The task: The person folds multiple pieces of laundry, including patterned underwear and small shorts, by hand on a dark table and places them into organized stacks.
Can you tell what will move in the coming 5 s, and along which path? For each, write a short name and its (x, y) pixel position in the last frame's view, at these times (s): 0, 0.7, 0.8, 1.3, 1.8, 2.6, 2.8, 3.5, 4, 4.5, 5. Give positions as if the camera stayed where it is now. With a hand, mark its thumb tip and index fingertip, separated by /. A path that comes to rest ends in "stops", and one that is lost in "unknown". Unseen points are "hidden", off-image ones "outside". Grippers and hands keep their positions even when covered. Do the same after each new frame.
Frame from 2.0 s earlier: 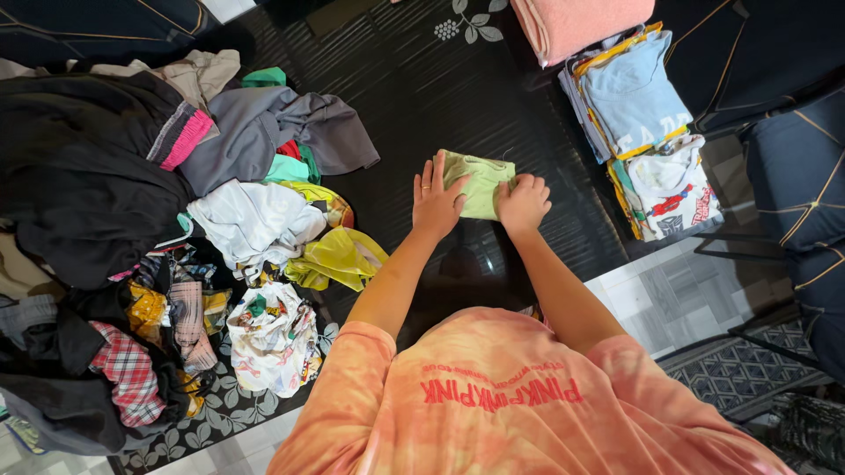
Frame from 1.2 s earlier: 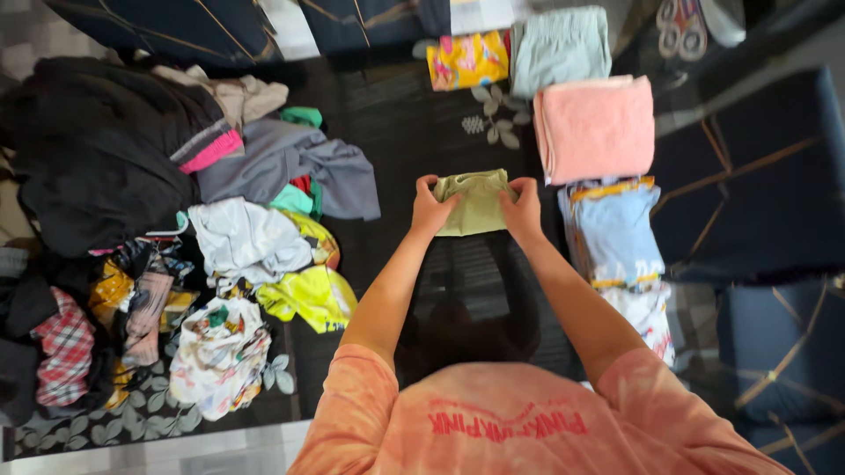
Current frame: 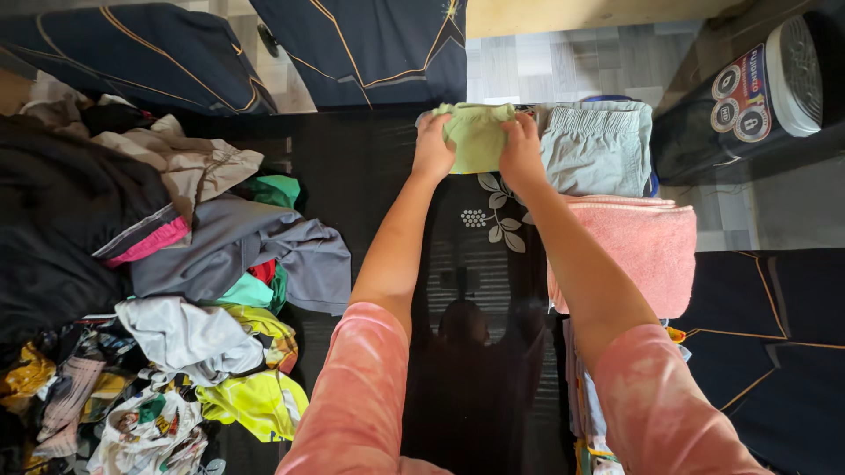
light green small shorts: (475, 137) (497, 181) stops
white shorts with green and yellow cartoon print: (148, 422) (148, 422) (148, 422) (148, 422) (148, 422) (148, 422) (148, 422) (260, 430) outside (356, 437) (411, 430)
left hand: (450, 140)/(449, 111) (455, 194)/(436, 159) (458, 211)/(436, 175) (443, 284)/(416, 248) (396, 371)/(366, 337) (289, 462)/(254, 442) (258, 471)/(235, 447) outside/(216, 474) outside outside (383, 452)/(380, 440)
right hand: (511, 142)/(504, 122) (491, 189)/(490, 160) (488, 208)/(489, 176) (477, 283)/(482, 250) (421, 368)/(416, 337) (313, 454)/(290, 431) (298, 471)/(272, 454) (304, 443)/(295, 420) (297, 444)/(310, 400) (345, 438)/(341, 423) (397, 457)/(394, 441)

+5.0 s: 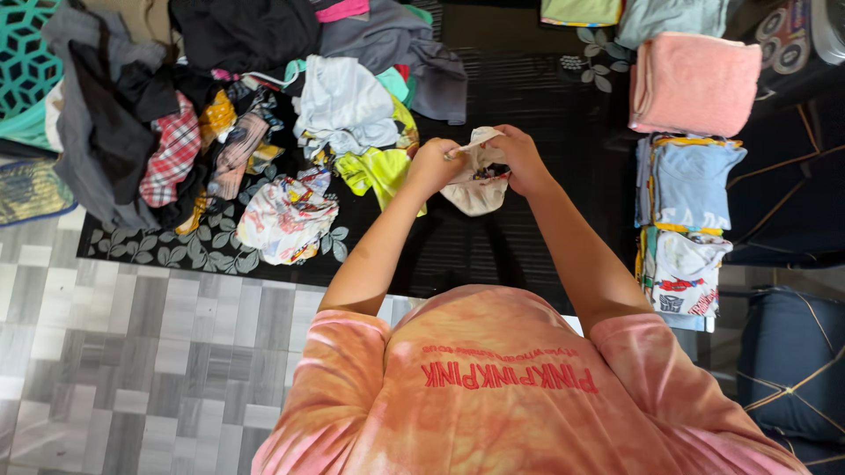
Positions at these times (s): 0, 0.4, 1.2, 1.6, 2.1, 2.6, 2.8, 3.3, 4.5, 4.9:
white shorts with green and yellow cartoon print: (477, 174) (496, 173) (503, 179) (494, 172) (523, 159) (490, 188) (499, 194) (503, 193) (513, 181) (509, 188)
left hand: (466, 156)/(462, 152) (486, 144)/(487, 148) (505, 155)/(514, 165) (501, 141)/(510, 150) (481, 185)/(475, 172) (513, 181)/(509, 179) (495, 193)/(496, 176) (484, 166)/(493, 164) (489, 138)/(499, 149) (523, 144)/(532, 151)
right hand: (489, 137)/(484, 133) (510, 162)/(507, 151) (521, 159)/(518, 147) (521, 151)/(517, 153) (596, 130)/(590, 135) (509, 193)/(521, 158) (520, 178)/(518, 172) (514, 190)/(517, 186) (554, 180)/(554, 177) (517, 174)/(544, 145)

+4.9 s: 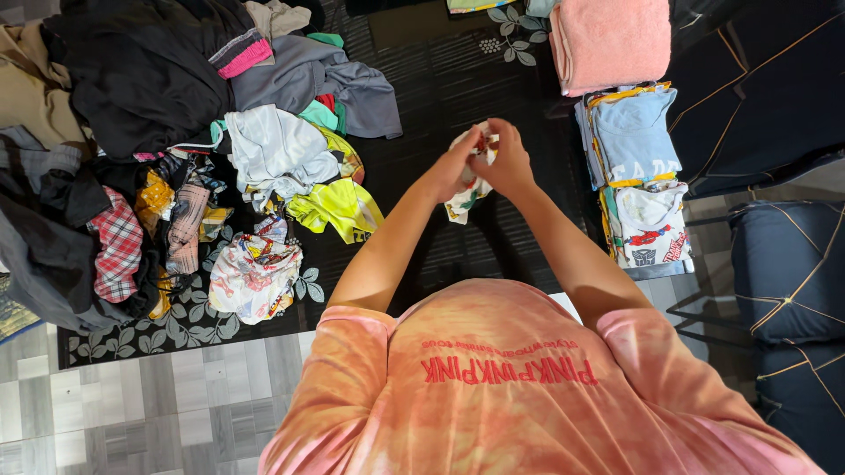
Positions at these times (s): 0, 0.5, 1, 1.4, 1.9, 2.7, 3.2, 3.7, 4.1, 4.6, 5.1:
white shorts with green and yellow cartoon print: (469, 178) (486, 152) (486, 141) (478, 149) (508, 117) (472, 197) (473, 198) (468, 212) (473, 202) (464, 204) (461, 207)
left hand: (470, 132)/(484, 133) (454, 145)/(456, 126) (453, 121)/(446, 116) (440, 120)/(435, 118) (471, 101)/(475, 65) (438, 217)/(419, 185) (441, 252)/(447, 243) (436, 257)/(438, 250) (435, 211)/(432, 211) (419, 205)/(414, 200) (421, 212)/(414, 206)
right hand: (475, 161)/(493, 126) (542, 118)/(532, 103) (527, 135)/(537, 131) (521, 137)/(528, 131) (549, 134)/(559, 132) (465, 272)/(459, 266) (512, 273)/(509, 256) (513, 269)/(522, 264) (509, 186)/(509, 173) (490, 179)/(496, 160) (497, 212)/(505, 186)

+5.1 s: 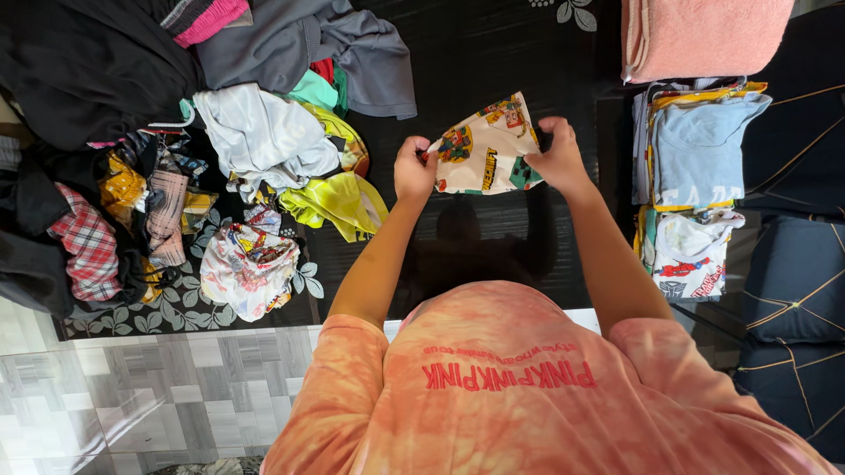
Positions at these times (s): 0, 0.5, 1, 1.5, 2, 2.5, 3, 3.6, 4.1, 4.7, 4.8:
white shorts with green and yellow cartoon print: (486, 149) (486, 158) (489, 171) (483, 216) (496, 190) (504, 191) (500, 194) (508, 180) (537, 103) outside outside
left hand: (435, 152)/(426, 145) (436, 169)/(432, 153) (434, 182)/(431, 177) (457, 230)/(462, 209) (466, 174)/(458, 176) (467, 178)/(457, 176) (455, 202)/(443, 176) (473, 171)/(457, 167) (497, 90)/(511, 81) outside outside
right hand: (529, 158)/(545, 123) (496, 196)/(506, 160) (461, 236)/(467, 193) (479, 237)/(471, 216) (514, 183)/(529, 162) (529, 189)/(547, 177) (539, 213)/(543, 214) (528, 175)/(540, 170) (553, 100)/(548, 100) outside outside

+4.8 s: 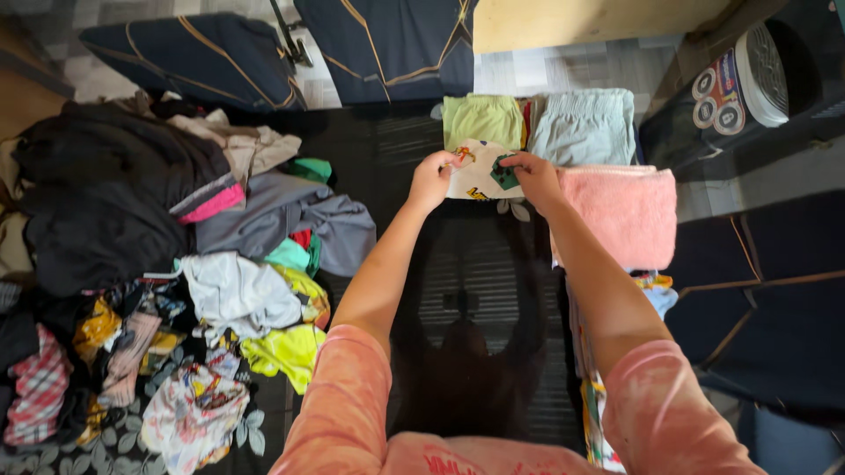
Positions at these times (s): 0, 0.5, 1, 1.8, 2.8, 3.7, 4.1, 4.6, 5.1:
white shorts with green and yellow cartoon print: (483, 170) (477, 111) (468, 117) (467, 114) (467, 220) stops
white underwear with red and blue print: (193, 417) (193, 417) (193, 417) (193, 417) (193, 417) (193, 417) (193, 417) (283, 409) (265, 411)
left hand: (448, 168)/(455, 162) (445, 136)/(460, 108) (445, 146)/(455, 120) (444, 162)/(454, 120) (420, 272)/(420, 229) (346, 366)/(330, 329) (308, 396)/(286, 373) (304, 390)/(277, 392) (272, 375)/(281, 373)
right hand: (516, 172)/(506, 165) (511, 127)/(500, 103) (495, 145)/(480, 117) (497, 148)/(493, 123) (447, 259)/(446, 225) (359, 351)/(346, 321) (334, 373)/(313, 348) (333, 384)/(314, 361) (319, 382)/(303, 360)

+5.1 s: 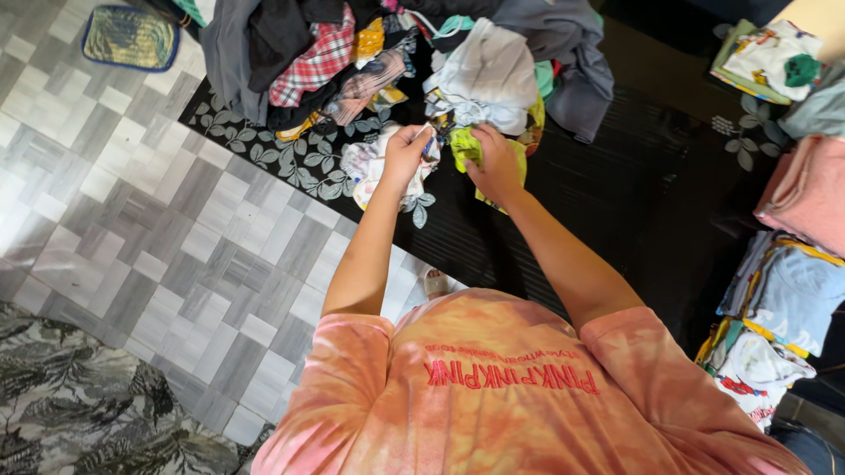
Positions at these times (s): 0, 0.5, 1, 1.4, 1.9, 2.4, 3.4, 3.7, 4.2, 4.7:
white underwear with red and blue print: (403, 158) (488, 180) (559, 172) (589, 197) (590, 207) (588, 210) (599, 211) (597, 224) (602, 226) (595, 236)
left hand: (430, 130)/(434, 136) (499, 161)/(496, 145) (540, 140)/(547, 133) (579, 178)/(579, 171) (584, 187)/(582, 203) (605, 205)/(604, 199) (598, 199)/(598, 199) (578, 219)/(582, 203) (593, 196)/(599, 209) (588, 207)/(587, 217)
right hand: (467, 162)/(473, 130) (513, 143)/(509, 131) (561, 167)/(573, 151) (617, 180)/(622, 170) (608, 192)/(614, 182) (597, 200)/(593, 199) (591, 224)/(616, 213) (612, 220)/(609, 207) (608, 225)/(609, 216) (612, 224)/(603, 214)

